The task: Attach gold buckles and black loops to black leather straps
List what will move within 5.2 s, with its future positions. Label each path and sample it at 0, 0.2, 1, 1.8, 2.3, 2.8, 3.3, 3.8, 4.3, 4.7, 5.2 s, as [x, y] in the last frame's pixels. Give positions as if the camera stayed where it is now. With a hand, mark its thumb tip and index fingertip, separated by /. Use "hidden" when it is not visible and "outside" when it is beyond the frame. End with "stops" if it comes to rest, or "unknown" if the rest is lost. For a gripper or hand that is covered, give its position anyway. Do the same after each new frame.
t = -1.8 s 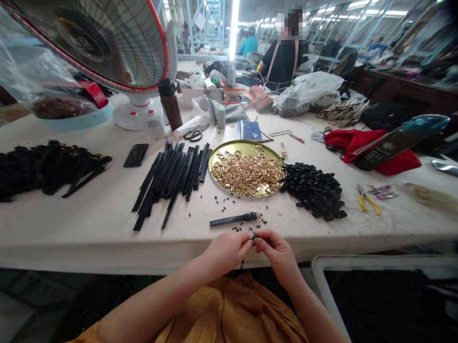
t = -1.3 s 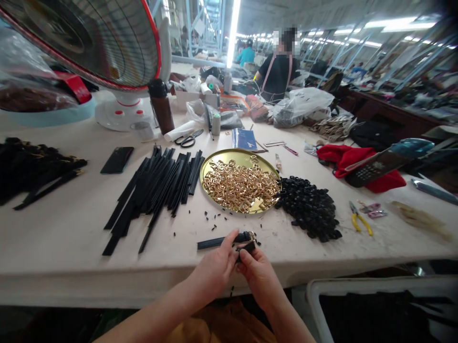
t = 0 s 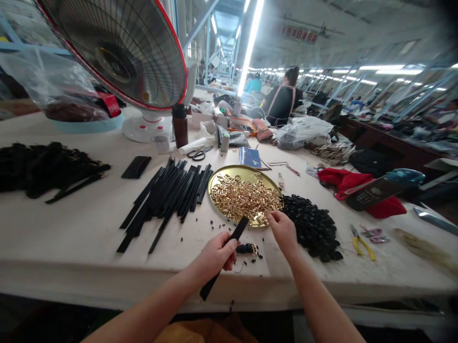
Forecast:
black leather strap: [225, 257] [229, 252] [229, 271] [234, 285] [235, 292] [238, 266] [235, 280] [237, 270] [246, 279] [243, 277] [245, 281]
gold buckle: [267, 216] [258, 226] [250, 256] [255, 262] [257, 260] [255, 261] [255, 269] [260, 261] [249, 269] [244, 272] [243, 278]
left hand: [239, 240]/[238, 247] [246, 239]/[242, 242] [252, 256]/[247, 261] [256, 260]/[251, 272] [257, 263]/[255, 272] [251, 263]/[249, 268] [255, 273]/[249, 279] [245, 270]/[245, 280] [251, 282]/[249, 291] [252, 280]/[244, 286] [251, 287]/[243, 295]
right hand: [266, 214]/[266, 218] [257, 227]/[255, 232] [253, 262]/[246, 248] [255, 268]/[250, 256] [259, 268]/[259, 250] [261, 269]/[258, 251] [255, 275]/[254, 258] [263, 267]/[265, 260] [252, 276]/[251, 275] [255, 270]/[254, 281] [250, 277]/[248, 278]

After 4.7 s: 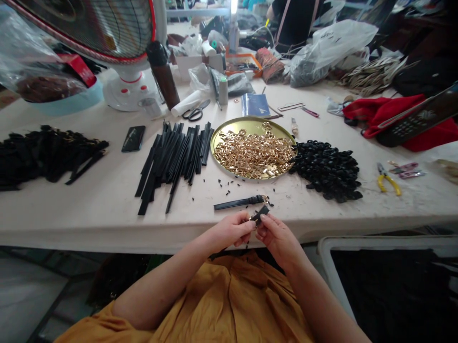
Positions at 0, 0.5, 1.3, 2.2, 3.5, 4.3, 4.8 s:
black leather strap: [250, 223] [253, 225] [246, 204] [242, 209] [250, 214] [248, 231] [248, 228]
gold buckle: [251, 218] [251, 223] hidden hidden [245, 211] [265, 222] [276, 222]
small black loop: hidden hidden [306, 173] [281, 193] [263, 214] [257, 228] [258, 225]
left hand: [260, 224]/[252, 230] [259, 230]/[252, 236] [256, 204]/[254, 211] [258, 201]/[258, 208] [255, 220]/[254, 206] [259, 240]/[258, 230] [253, 234]/[255, 230]
right hand: [262, 215]/[262, 225] [257, 222]/[257, 223] [303, 177]/[302, 176] [281, 193]/[277, 189] [270, 209]/[260, 212] [263, 220]/[270, 229] [262, 221]/[262, 217]

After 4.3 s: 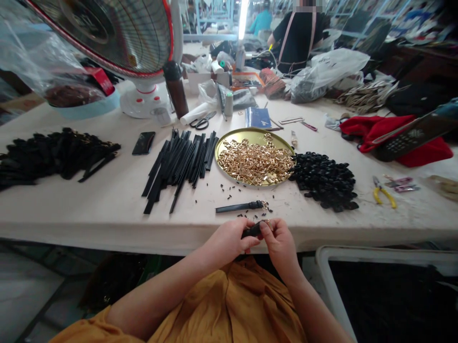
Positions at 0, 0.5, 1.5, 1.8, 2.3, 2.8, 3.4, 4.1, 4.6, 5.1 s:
black leather strap: [247, 232] [247, 231] [250, 240] [252, 242] [238, 270] [242, 242] [238, 245] [253, 237] [254, 231] [239, 201]
gold buckle: [263, 225] [274, 227] [273, 241] [274, 242] [269, 247] [279, 238] [276, 240] [272, 241] [274, 231] [255, 199]
small black loop: [256, 230] [257, 229] [258, 239] [260, 241] [256, 252] [263, 238] [261, 243] [257, 237] [260, 230] [249, 200]
left hand: [257, 241]/[257, 232] [252, 235]/[254, 233] [258, 247]/[253, 254] [262, 248]/[256, 258] [262, 236]/[255, 251] [264, 244]/[261, 250] [264, 242]/[258, 250] [264, 243]/[260, 252] [261, 237]/[254, 253] [243, 184]/[239, 187]
right hand: [262, 222]/[268, 232] [261, 223]/[261, 220] [263, 237]/[261, 236] [265, 239]/[263, 239] [263, 243]/[260, 244] [268, 232]/[264, 233] [267, 236]/[260, 236] [264, 234]/[256, 231] [268, 230]/[258, 226] [260, 186]/[258, 188]

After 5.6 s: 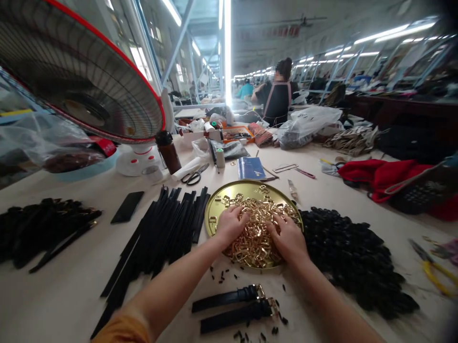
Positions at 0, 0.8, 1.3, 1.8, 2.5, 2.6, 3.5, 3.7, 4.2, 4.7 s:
black leather strap: hidden hidden hidden hidden hidden hidden hidden [179, 233] outside outside
small black loop: hidden hidden hidden hidden hidden hidden hidden [320, 268] [325, 293] [317, 297]
heap of gold buckles: [255, 232] [256, 235] [262, 243] [256, 238] stops
left hand: [248, 214]/[243, 208] [236, 196]/[234, 192] [254, 212]/[254, 208] [236, 243]/[242, 232] [196, 209]/[194, 205] [195, 208]/[192, 204] unknown
right hand: [269, 223]/[274, 216] [260, 193]/[261, 187] [255, 213]/[252, 209] [256, 248]/[253, 231] [265, 262]/[261, 243] [269, 275]/[262, 255] [340, 301]/[331, 286] [324, 274]/[323, 267] [330, 288]/[323, 272] [317, 302]/[313, 292]

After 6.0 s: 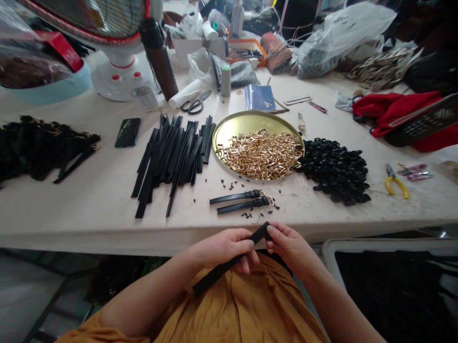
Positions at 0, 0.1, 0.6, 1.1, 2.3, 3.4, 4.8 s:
black leather strap: [232, 259] [231, 251] [232, 264] [234, 263] [255, 230] [249, 218] [272, 245]
gold buckle: hidden hidden hidden hidden hidden [277, 197] [287, 238]
left hand: [255, 240]/[260, 244] [254, 236]/[258, 240] [253, 245]/[262, 244] [254, 249]/[259, 252] [260, 233]/[255, 222] [268, 200]/[261, 207] [280, 250]/[273, 251]
right hand: [270, 227]/[266, 227] [273, 224]/[267, 221] [277, 227]/[269, 224] [272, 234]/[268, 226] [263, 231]/[258, 227] [284, 194]/[278, 197] [292, 242]/[284, 237]

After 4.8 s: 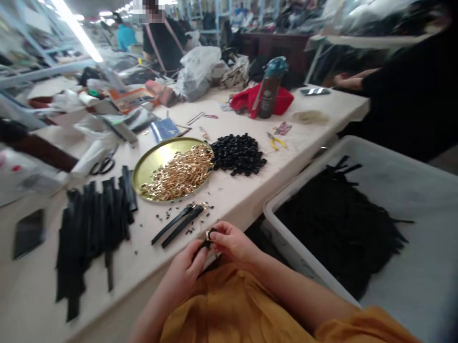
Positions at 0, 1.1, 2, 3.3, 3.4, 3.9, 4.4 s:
black leather strap: [200, 250] [190, 268] [184, 233] [174, 243] [177, 246] [182, 246] [183, 248]
gold buckle: [209, 235] [196, 256] hidden hidden hidden [186, 242] [186, 240]
small black loop: hidden hidden [229, 159] [185, 226] [187, 228] [190, 234] [191, 241]
left hand: [208, 249]/[209, 252] [196, 256]/[196, 266] [189, 225]/[193, 232] [178, 240]/[187, 242] [180, 241]/[189, 245] [184, 247]/[188, 230] [187, 244]/[188, 230]
right hand: [208, 237]/[211, 235] [197, 252]/[204, 253] [228, 161]/[229, 161] [183, 225]/[193, 226] [185, 226]/[193, 226] [188, 233]/[192, 230] [188, 233]/[190, 235]

